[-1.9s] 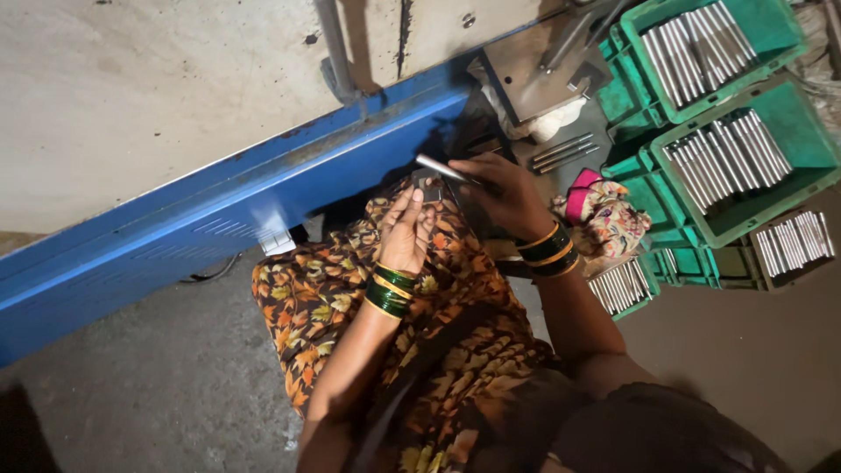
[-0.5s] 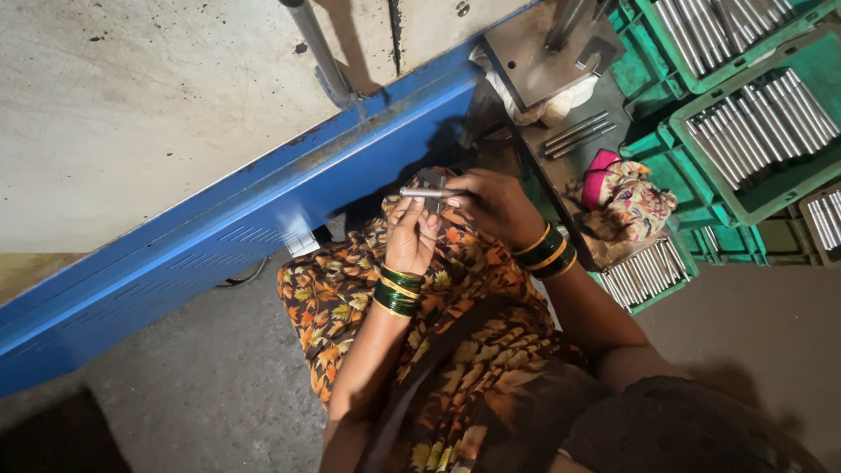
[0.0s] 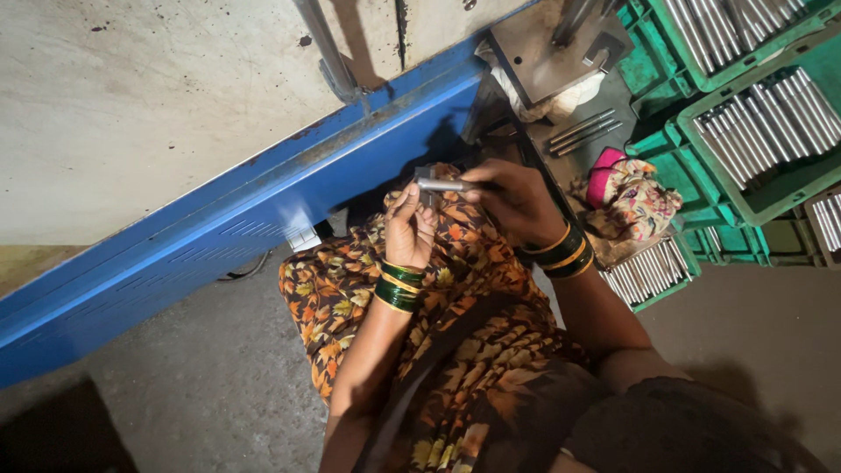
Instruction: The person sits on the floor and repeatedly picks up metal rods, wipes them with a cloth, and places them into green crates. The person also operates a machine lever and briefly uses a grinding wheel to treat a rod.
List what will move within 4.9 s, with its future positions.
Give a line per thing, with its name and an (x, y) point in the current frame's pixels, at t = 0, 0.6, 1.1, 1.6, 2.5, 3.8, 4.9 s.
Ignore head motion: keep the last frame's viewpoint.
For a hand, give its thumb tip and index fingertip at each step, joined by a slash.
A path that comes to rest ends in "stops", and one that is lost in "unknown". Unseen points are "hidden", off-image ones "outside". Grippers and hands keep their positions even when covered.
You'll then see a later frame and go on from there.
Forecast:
shiny machined metal rod: (449, 185) (438, 190) (440, 191) (446, 201) (477, 169) (607, 84) (730, 2)
small flat metal snap gauge: (426, 187) (435, 188) (437, 187) (440, 197) (455, 187) (533, 24) (533, 24)
left hand: (413, 190)/(420, 181) (423, 194)/(428, 188) (425, 196)/(431, 191) (427, 200)/(427, 188) (444, 194)/(445, 174) (345, 50)/(288, 10) (325, 42)/(325, 42)
right hand: (469, 198)/(466, 180) (464, 194)/(455, 178) (466, 196)/(458, 179) (459, 213)/(457, 200) (466, 183)/(468, 183) (596, 92)/(602, 85) outside

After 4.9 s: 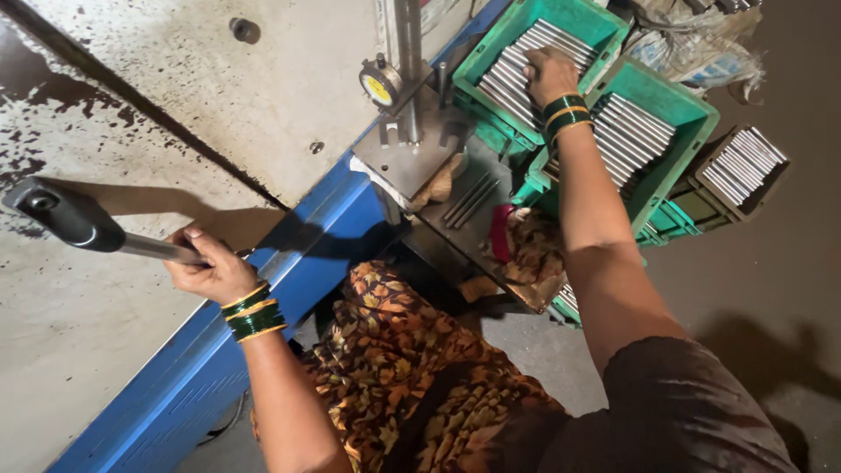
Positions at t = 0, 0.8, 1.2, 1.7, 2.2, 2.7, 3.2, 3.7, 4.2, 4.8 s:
shiny machined metal rod: (534, 71) (544, 60) (548, 61) hidden hidden hidden hidden hidden hidden hidden
dark unfinished metal rod: (476, 205) (476, 205) (476, 205) (476, 205) (476, 205) (476, 205) (478, 229) (474, 234) (342, 321) (346, 335)
left hand: (192, 232)/(194, 230) (195, 228)/(197, 231) (194, 232)/(196, 231) (192, 233)/(193, 232) (195, 228)/(197, 229) (195, 227)/(198, 227) (202, 235)/(182, 227) (210, 227)/(205, 226) (215, 219)/(208, 216) (215, 218)/(211, 222)
right hand: (520, 61)/(520, 44) (546, 64)/(535, 33) (538, 67)/(538, 40) (542, 55)/(549, 35) (477, 220)/(473, 210) (482, 239)/(470, 228) (471, 240)/(461, 229) (470, 232)/(468, 219) (325, 314)/(318, 316) (325, 330)/(309, 325)

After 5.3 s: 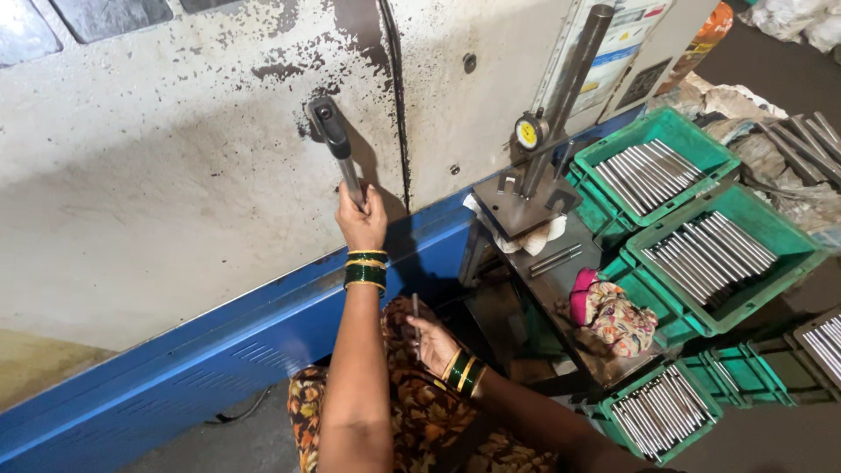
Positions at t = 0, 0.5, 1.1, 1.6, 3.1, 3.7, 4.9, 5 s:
dark unfinished metal rod: (417, 326) (428, 173) (346, 69) (341, 79) (341, 66) stops
right hand: (406, 312)/(401, 306) (426, 152)/(405, 181) (308, 62)/(305, 91) (303, 71)/(298, 100) (302, 66)/(302, 99) stops

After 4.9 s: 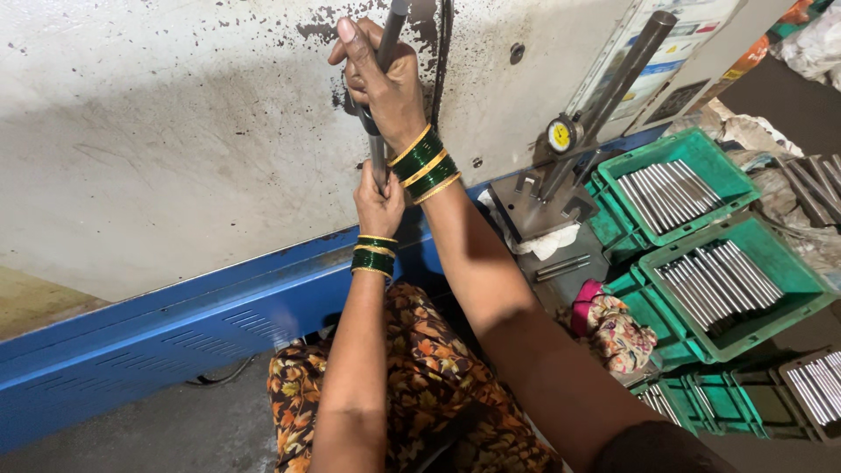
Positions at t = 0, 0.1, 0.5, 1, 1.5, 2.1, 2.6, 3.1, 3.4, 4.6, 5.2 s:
dark unfinished metal rod: (390, 35) (390, 37) (390, 39) (393, 39) (395, 39) (393, 40) (393, 41) (394, 44) (396, 43) (396, 55) (396, 59)
right hand: (348, 32)/(341, 68) (350, 32)/(340, 67) (349, 35)/(339, 69) (351, 33)/(339, 68) (352, 35)/(340, 69) (352, 32)/(340, 67) (352, 33)/(339, 65) (354, 33)/(338, 64) (354, 33)/(339, 63) (356, 44)/(340, 71) (358, 48)/(340, 74)

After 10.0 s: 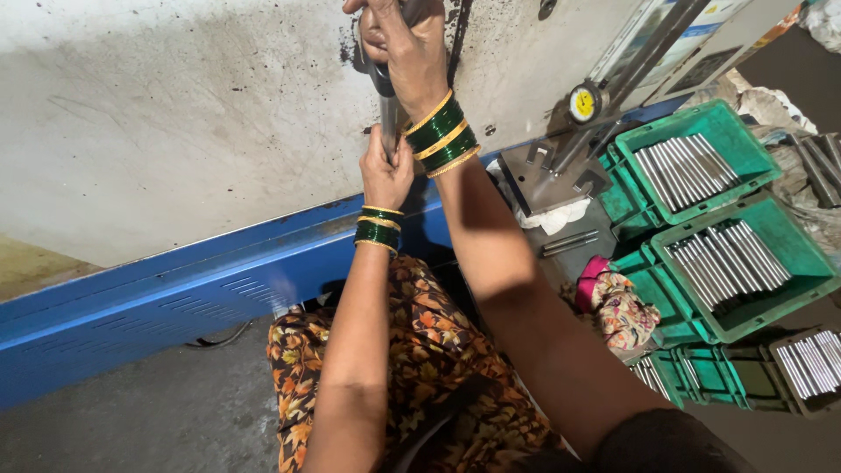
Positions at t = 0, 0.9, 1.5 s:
right hand: outside/(354, 15) outside/(384, 40) outside/(388, 43)

